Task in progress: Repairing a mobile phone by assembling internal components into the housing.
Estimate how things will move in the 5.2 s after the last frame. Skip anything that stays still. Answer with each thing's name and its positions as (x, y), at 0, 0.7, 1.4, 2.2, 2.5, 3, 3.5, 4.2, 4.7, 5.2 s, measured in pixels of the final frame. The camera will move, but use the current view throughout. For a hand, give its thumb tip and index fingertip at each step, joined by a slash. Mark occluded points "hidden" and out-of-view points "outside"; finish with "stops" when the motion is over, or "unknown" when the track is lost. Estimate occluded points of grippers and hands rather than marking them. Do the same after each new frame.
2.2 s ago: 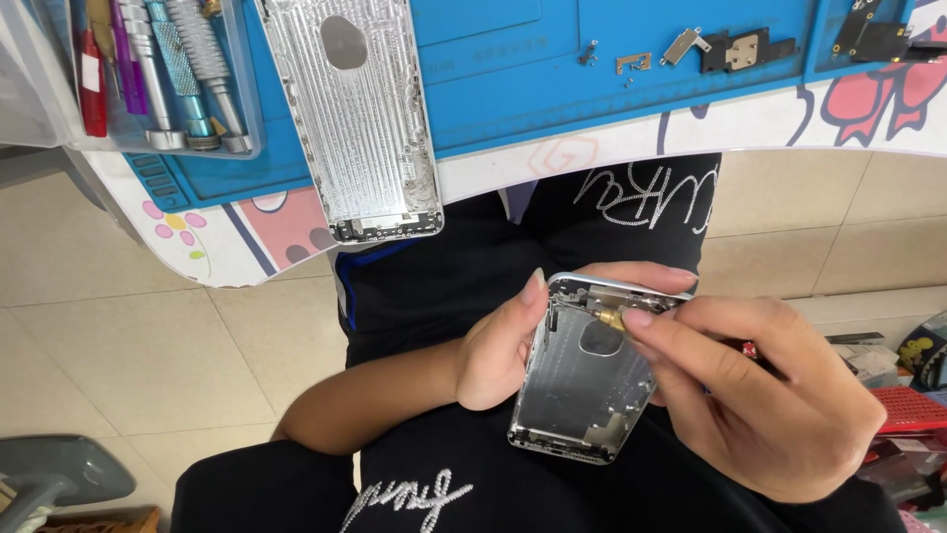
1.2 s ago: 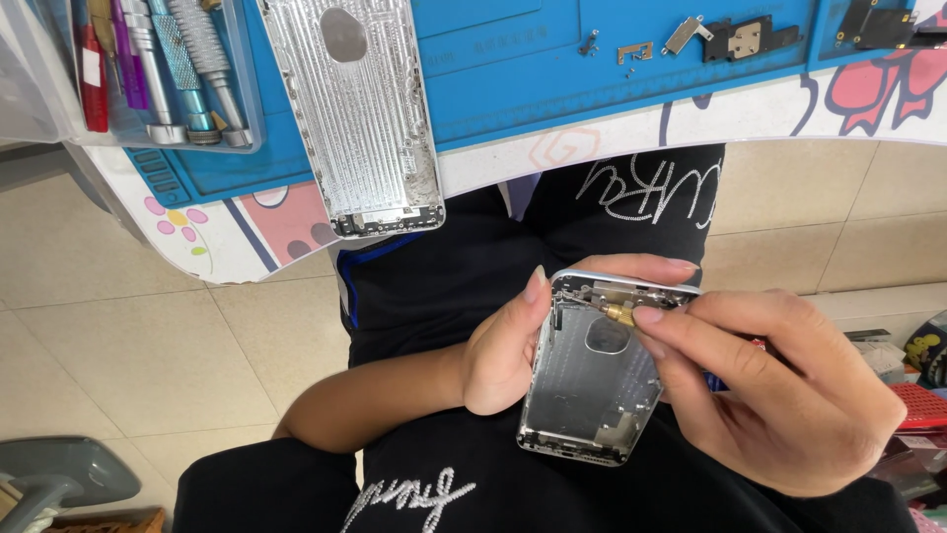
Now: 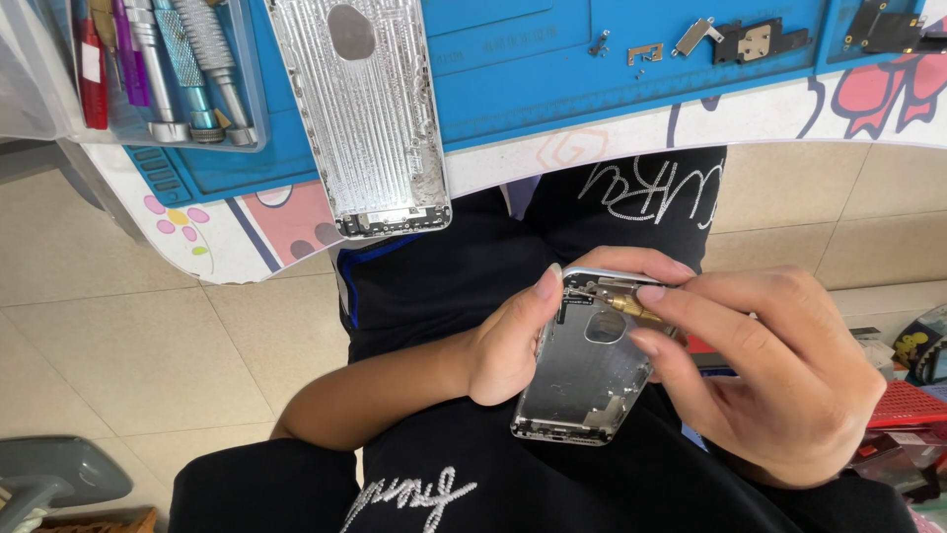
smooth silver phone back housing: (587, 357) (578, 352) (577, 352) (572, 358) (572, 351) (577, 348) (577, 350) (566, 341) (572, 371) (575, 375)
brass precision screwdriver: (673, 321) (658, 319) (660, 316) (636, 313) (633, 306) (644, 307) (673, 310) (729, 116) outside (811, 64)
left hand: (549, 260)/(671, 277) (529, 247)/(648, 268) (523, 243)/(639, 265) (512, 256)/(635, 261) (502, 248)/(625, 253) (509, 246)/(630, 251) (507, 237)/(633, 235) (500, 224)/(627, 227) (507, 253)/(635, 250) (501, 262)/(634, 253)
right hand: (643, 325)/(660, 292) (610, 308)/(619, 282) (627, 330)/(605, 300) (605, 313)/(606, 286) (597, 317)/(604, 291) (622, 314)/(625, 290) (651, 308)/(670, 288) outside outside (755, 84)/outside

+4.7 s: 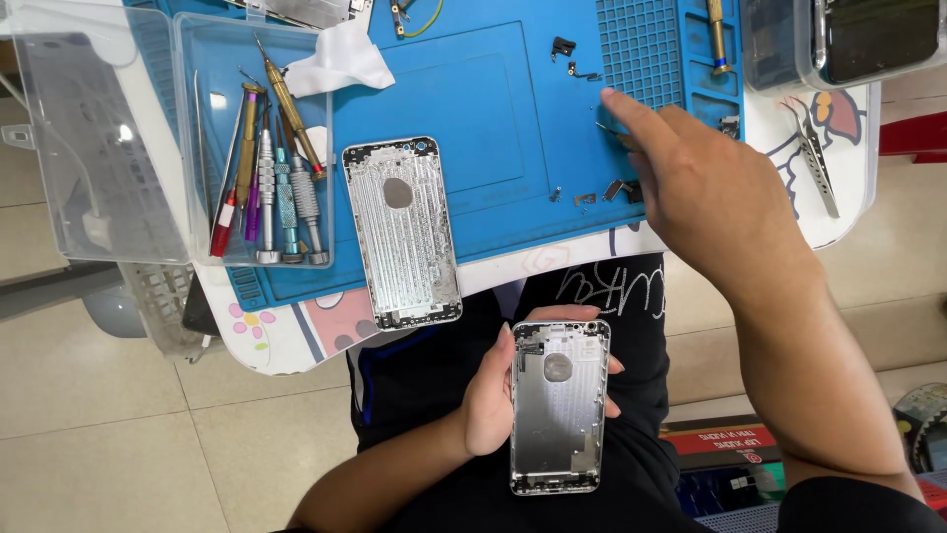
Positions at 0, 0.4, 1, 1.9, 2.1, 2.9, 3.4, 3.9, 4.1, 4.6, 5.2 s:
smooth silver phone back housing: (558, 409) (561, 411) (562, 403) (553, 363) (560, 380) (550, 374) (547, 371) stops
brass precision screwdriver: (639, 145) (666, 196) (591, 372) (692, 244) (689, 171) (677, 110) (701, 70) (718, 86) (730, 110) (765, 199) (795, 185)
small black flex cable: (530, 349) (530, 349) (534, 353) (594, 244) (603, 164) (594, 111) stops
left hand: (502, 320)/(593, 313) (498, 326)/(592, 315) (509, 320)/(595, 314) (512, 286)/(591, 286) (524, 305)/(605, 310) (520, 292)/(595, 301) (518, 287)/(593, 299) (514, 284)/(588, 295) (516, 284)/(591, 294) (516, 279)/(587, 287) (513, 281)/(583, 286)
right hand: (640, 155)/(615, 98) (641, 206)/(636, 164) (568, 364)/(559, 339) (635, 242)/(641, 238) (633, 173)/(643, 174) (628, 111)/(638, 113) (702, 92)/(696, 33) (709, 133)/(699, 70) (727, 160)/(709, 99) (758, 206)/(797, 162) (797, 191)/(817, 161)

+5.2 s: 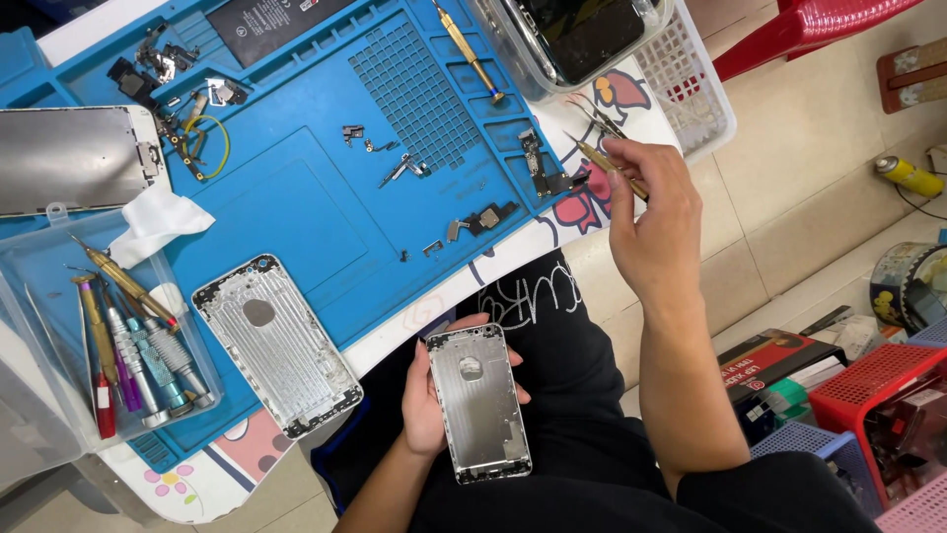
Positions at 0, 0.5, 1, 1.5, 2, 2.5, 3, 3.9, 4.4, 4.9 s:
smooth silver phone back housing: (478, 403) (479, 402) (477, 402) (474, 401) (472, 402) (464, 397) (465, 399) (473, 401) (458, 420) (460, 411)
brass precision screwdriver: (608, 167) (576, 173) (572, 171) hidden hidden hidden hidden (551, 221) (551, 221) hidden
gold screwdriver with blue band: (463, 46) (463, 46) (463, 46) (463, 46) hidden hidden hidden (614, 224) (552, 344) (500, 378)
left hand: (419, 337)/(487, 315) (419, 337)/(486, 315) (416, 337)/(482, 314) (412, 339)/(482, 312) (408, 355)/(485, 320) (402, 351)/(478, 322) (402, 354)/(481, 318) (414, 347)/(489, 321) (405, 375)/(481, 355) (409, 366)/(481, 356)
right hand: (613, 171)/(613, 143) (592, 188)/(586, 158) (602, 195)/(603, 161) (525, 163)/(508, 145) (502, 144)/(486, 125) unknown

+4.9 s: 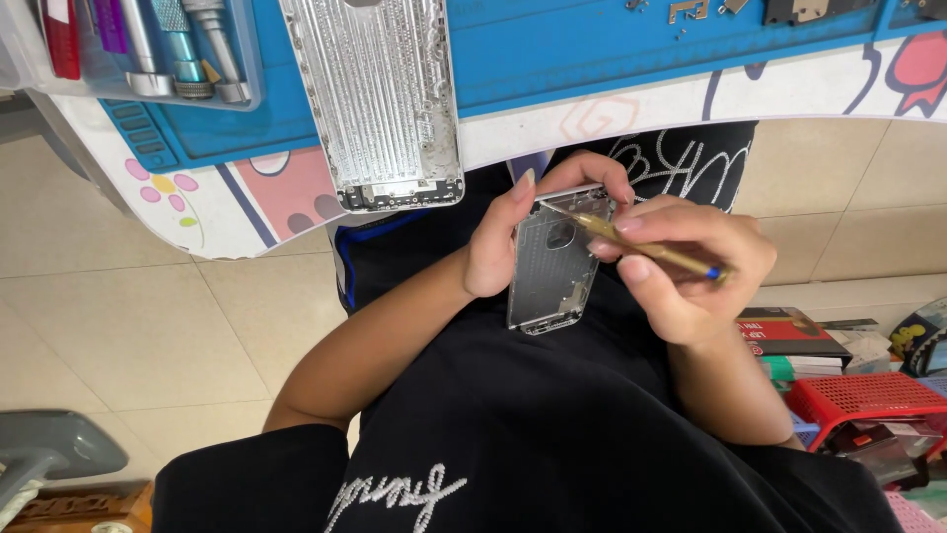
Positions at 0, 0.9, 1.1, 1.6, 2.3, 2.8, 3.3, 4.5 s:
gold screwdriver with blue band: (639, 244) (639, 224) (640, 224) (638, 224) (591, 237) (581, 236) (567, 223) (574, 203)
left hand: (523, 172)/(612, 205) (535, 164)/(611, 179) (533, 165)/(611, 179) (536, 164)/(613, 175) (533, 162)/(611, 177) (536, 156)/(615, 178) (537, 154)/(610, 179) (542, 151)/(609, 161)
right hand: (633, 248)/(633, 222) (623, 227)/(627, 205) (624, 228)/(628, 206) (620, 227)/(619, 207) (571, 239)/(634, 212) (571, 237)/(589, 225) (567, 235)/(574, 209) (562, 213)/(575, 179)

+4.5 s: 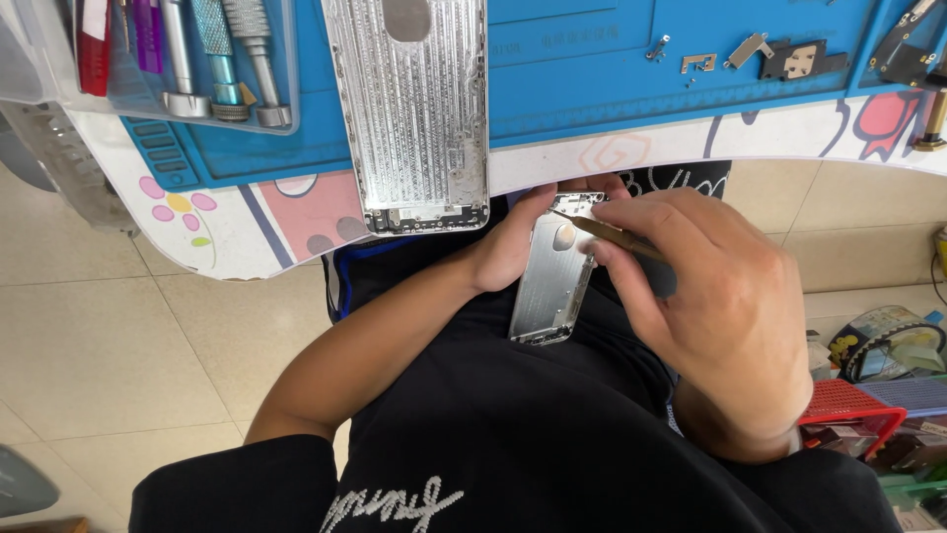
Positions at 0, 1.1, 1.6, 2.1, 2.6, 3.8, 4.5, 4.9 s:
smooth silver phone back housing: (555, 269) (559, 271) (567, 278) (576, 280) (580, 281) (569, 278) (569, 289) (587, 307)
gold screwdriver with blue band: (621, 238) (644, 252) (897, 118) (875, 2) (808, 30) hidden (776, 41) outside
left hand: (554, 173)/(616, 186) (551, 172)/(624, 190) (559, 176)/(627, 209) (556, 173)/(630, 208) (561, 170)/(633, 210) (556, 166)/(630, 207) (562, 169)/(641, 218) (578, 228)/(666, 208)
right hand: (593, 243)/(610, 211) (634, 257)/(628, 217) (865, 156)/(894, 112) (838, 10)/outside (817, 36)/outside (775, 40)/outside (795, 56)/outside (893, 114)/outside

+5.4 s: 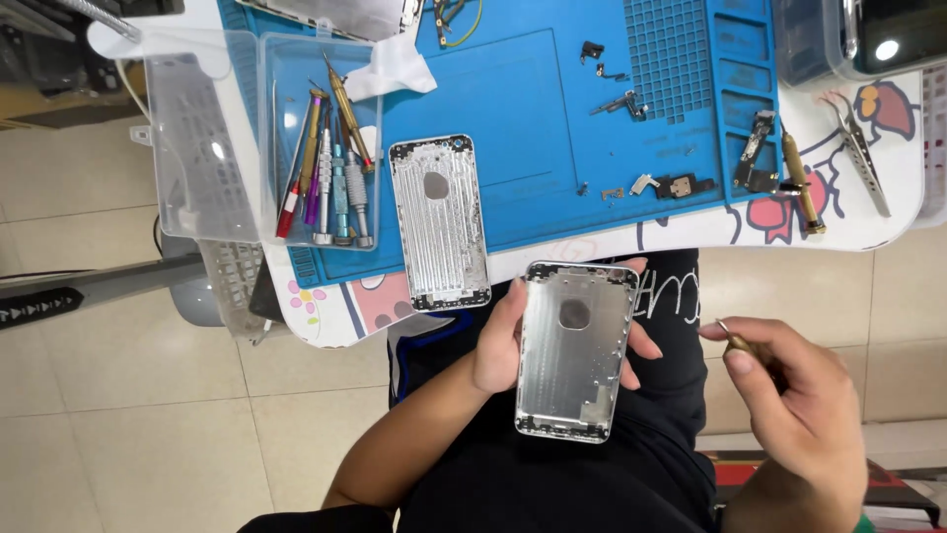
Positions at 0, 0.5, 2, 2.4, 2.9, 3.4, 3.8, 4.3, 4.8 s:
smooth silver phone back housing: (574, 351) (567, 268) (617, 33) outside outside outside stops
gold screwdriver with blue band: (749, 349) (712, 327) (668, 274) (659, 259) (654, 274) (675, 289) (690, 79) (679, 60) (705, 20)
left hand: (513, 269)/(633, 268) (481, 218)/(617, 171) (587, 57)/(580, 84) outside outside (563, 227)/(585, 193) (566, 396)/(580, 376) (582, 435)/(599, 418) (646, 373)/(665, 363)
right hand: (739, 350)/(722, 328) (718, 335)/(694, 353) (645, 285)/(627, 236) (631, 272)/(617, 229) (655, 286)/(626, 239) (666, 299)/(655, 276) (685, 103)/(665, 70) (684, 82)/(669, 66) (796, 250)/(790, 233)

